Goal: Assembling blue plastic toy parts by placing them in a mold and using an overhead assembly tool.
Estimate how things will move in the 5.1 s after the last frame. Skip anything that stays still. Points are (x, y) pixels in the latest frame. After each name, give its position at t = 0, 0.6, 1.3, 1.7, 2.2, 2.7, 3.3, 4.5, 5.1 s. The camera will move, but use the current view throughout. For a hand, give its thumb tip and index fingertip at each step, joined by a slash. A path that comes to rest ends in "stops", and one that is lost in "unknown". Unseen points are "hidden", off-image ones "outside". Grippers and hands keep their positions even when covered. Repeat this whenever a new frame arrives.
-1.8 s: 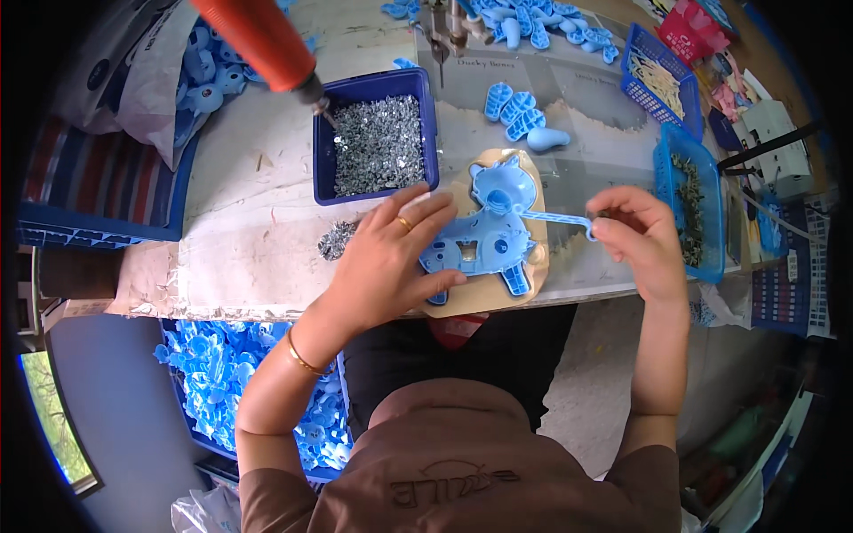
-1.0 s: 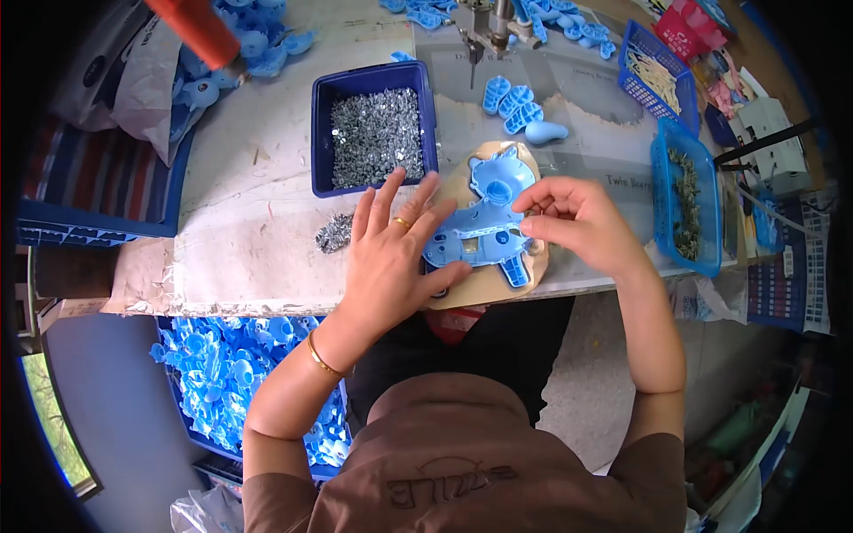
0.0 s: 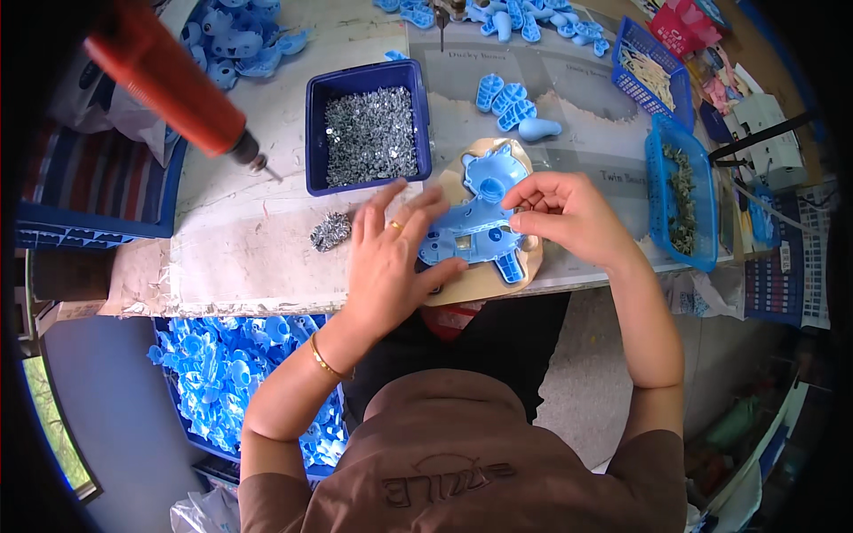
orange electric screwdriver: (173, 87) (173, 87) (173, 87) (173, 87) (173, 87) (173, 87) (122, 85) (423, 28) (427, 41)
blue toy body shell: (480, 227) (478, 227) (476, 228) (476, 227) (478, 224) (477, 224) (441, 256) (464, 234) (464, 234)
left hand: (452, 265)/(439, 205) (454, 271)/(437, 209) (454, 273)/(436, 206) (453, 270)/(434, 206) (456, 244)/(447, 219) (454, 246)/(446, 238) (421, 228)/(414, 200) (439, 209)/(418, 199) (446, 217)/(426, 199)

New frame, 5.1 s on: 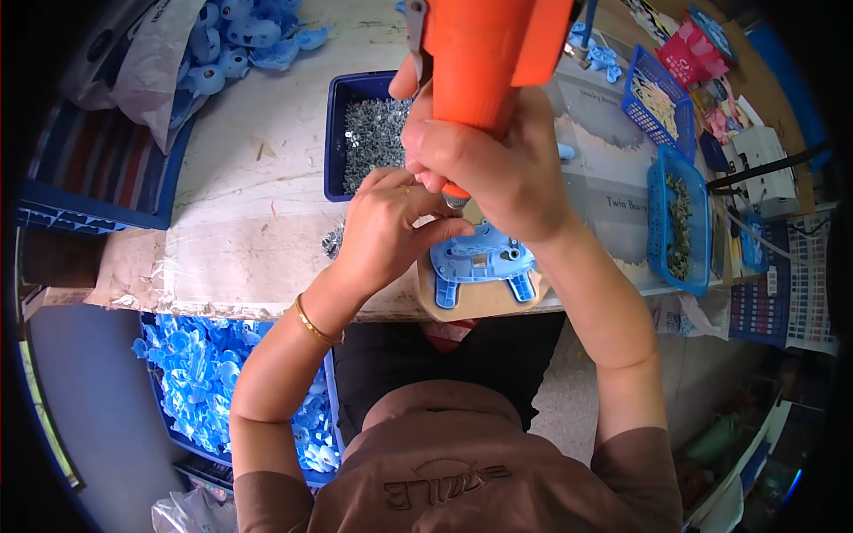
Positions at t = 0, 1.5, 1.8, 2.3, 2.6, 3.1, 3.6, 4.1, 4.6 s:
orange electric screwdriver: (480, 60) (493, 125) (479, 116) (224, 27) stops
black pneumatic screwdriver with blue hose: (494, 30) (494, 30) (494, 30) (494, 30) (576, 87) (615, 100) (565, 158) (583, 115) outside
blue toy body shell: (482, 253) (460, 260) (457, 254) (511, 237) (501, 240) (510, 240) (509, 247) (502, 238) (244, 368)
beige plastic mold: (482, 269) (482, 269) (482, 269) (521, 253) (502, 254) (512, 252) stops
left hand: (465, 233)/(446, 214) (466, 273)/(447, 210) (472, 276)/(451, 206) (474, 287)/(480, 266) (476, 277)/(481, 262) (485, 271)/(487, 260) (493, 289)/(488, 265) (487, 283)/(489, 268) (212, 411)/(202, 392)
right hand: (418, 133)/(405, 91) (430, 208)/(427, 164) (422, 197)/(422, 142) unknown

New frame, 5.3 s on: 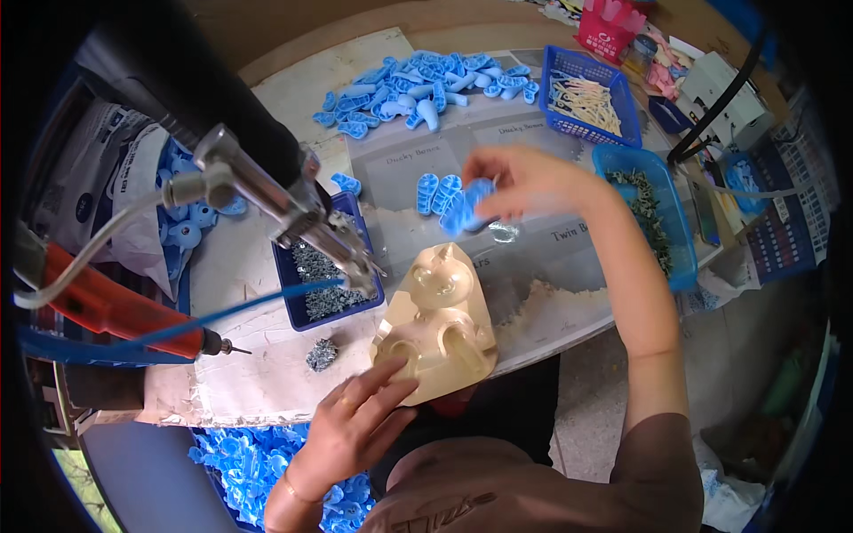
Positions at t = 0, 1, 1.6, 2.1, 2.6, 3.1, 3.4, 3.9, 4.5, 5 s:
blue toy leg piece: (467, 208) (401, 327) (413, 337) (411, 336) (404, 341) (406, 350) (418, 350) (405, 346) (407, 350) (395, 354)
blue toy leg piece: hidden hidden hidden hidden (505, 142) (490, 181) (490, 181) hidden hidden hidden
blue toy leg piece: hidden hidden hidden hidden hidden hidden hidden (463, 94) (550, 169) (550, 169)
left hand: (402, 421)/(404, 387) (394, 369)/(396, 350) (402, 384)/(404, 364) (405, 376)/(406, 357) (396, 381)/(398, 365) (394, 387)/(396, 370) (399, 388)/(402, 371) (397, 385)/(399, 369) (398, 386)/(400, 371) (395, 395)/(398, 370)
right hand: (486, 209)/(477, 184) (449, 142)/(430, 120) (444, 149)/(437, 142) (429, 132)/(405, 116) (507, 129)/(498, 131) (491, 155)/(485, 159) (445, 121)/(440, 107) (466, 106)/(469, 98) (510, 115)/(504, 107) (511, 204)/(505, 186)

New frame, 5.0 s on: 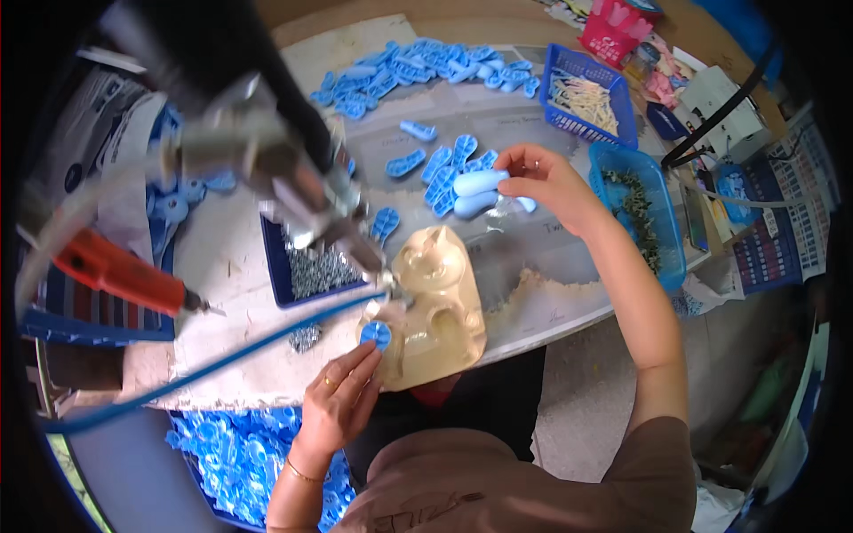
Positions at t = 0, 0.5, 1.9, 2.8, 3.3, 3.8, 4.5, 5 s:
blue toy body shell: hidden hidden (315, 343) (421, 303) (425, 299) (425, 309) (430, 308) (430, 302)
blue toy leg piece: (376, 337) (385, 343) (392, 365) stops
blue toy leg piece: (480, 183) (443, 330) (458, 345) stops
left hand: (375, 381)/(378, 354) (389, 379)/(389, 352) (331, 404)/(304, 370) (389, 360)/(358, 300) (402, 357)/(389, 302) (399, 358)/(398, 314) (422, 356)/(427, 325) (430, 351)/(438, 319)
right hand: (498, 190)/(493, 173) (475, 361)/(460, 357) (478, 299)/(472, 290) (453, 346)/(423, 339) (445, 347)/(430, 336) (593, 112)/(592, 111) (583, 113)/(585, 109) (596, 80)/(591, 78)

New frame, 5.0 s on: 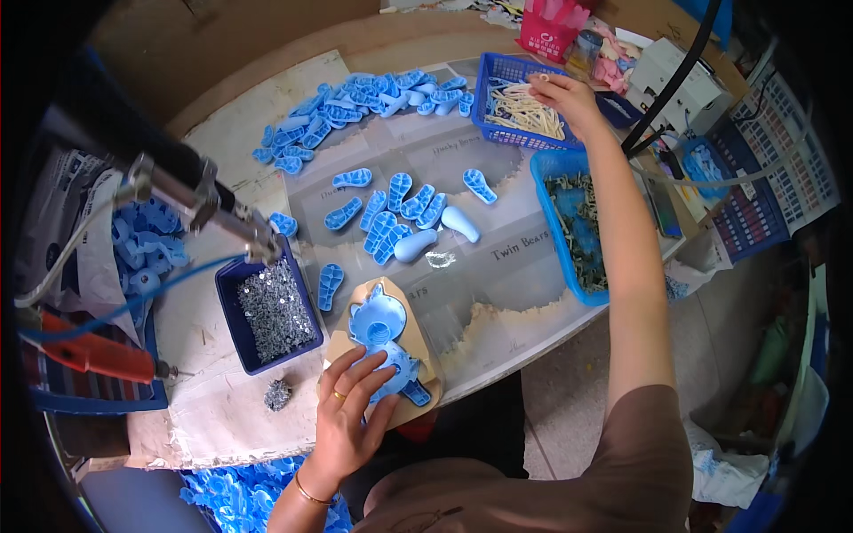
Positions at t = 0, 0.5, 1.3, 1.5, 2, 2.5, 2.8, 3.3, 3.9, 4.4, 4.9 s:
thin cream plastic lever: (541, 80) (420, 335) (393, 378) (393, 379) (383, 378) (378, 380) (380, 380) (377, 383) (382, 384) (378, 384) (370, 375)
small metal spring: hidden hidden hidden hidden hidden (578, 200) (570, 192) (389, 365) (391, 370) (384, 377) (400, 360)
left hand: (391, 399)/(390, 370) (399, 356)/(406, 331) (382, 380)/(396, 381) (380, 381)/(394, 381) (369, 381)/(381, 377) (364, 383)/(375, 377) (367, 384)/(378, 379) (377, 382)/(372, 381) (387, 384)/(375, 384) (386, 392)/(379, 381) (367, 384)/(347, 359)
right hand: (533, 84)/(529, 83) (481, 297)/(464, 280) (582, 205)/(578, 191) (575, 212)/(569, 191) (584, 194)/(580, 183) (583, 201)/(577, 195) (573, 203)/(566, 195) (388, 362)/(382, 355) (390, 364)/(387, 362) (392, 381)/(380, 368) (399, 357)/(397, 346)

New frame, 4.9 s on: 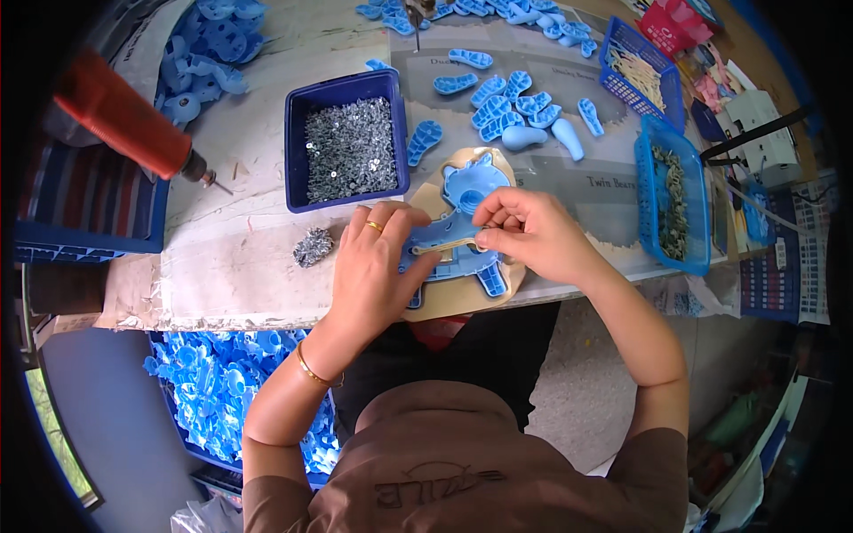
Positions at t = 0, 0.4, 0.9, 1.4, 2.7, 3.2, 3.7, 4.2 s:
orange electric screwdriver: (127, 120) (127, 120) (127, 120) (277, 29) (433, 38) (421, 103) (418, 114) (132, 90)
blue toy body shell: (460, 233) (460, 233) (460, 233) (460, 233) (460, 233) (442, 253) (435, 253) (461, 233)
left hand: (429, 259)/(422, 222) (429, 259)/(421, 237) (426, 251)/(422, 215) (352, 167)/(346, 162) (431, 236)/(413, 219) (437, 274)/(402, 215) (437, 274)/(404, 217) (437, 289)/(440, 255)
right hand: (478, 238)/(477, 227) (480, 247)/(473, 235) (330, 240)/(309, 146) (220, 48)/(225, 3) (342, 138)/(337, 100) (362, 192)/(357, 155) (367, 200)/(362, 162) unknown

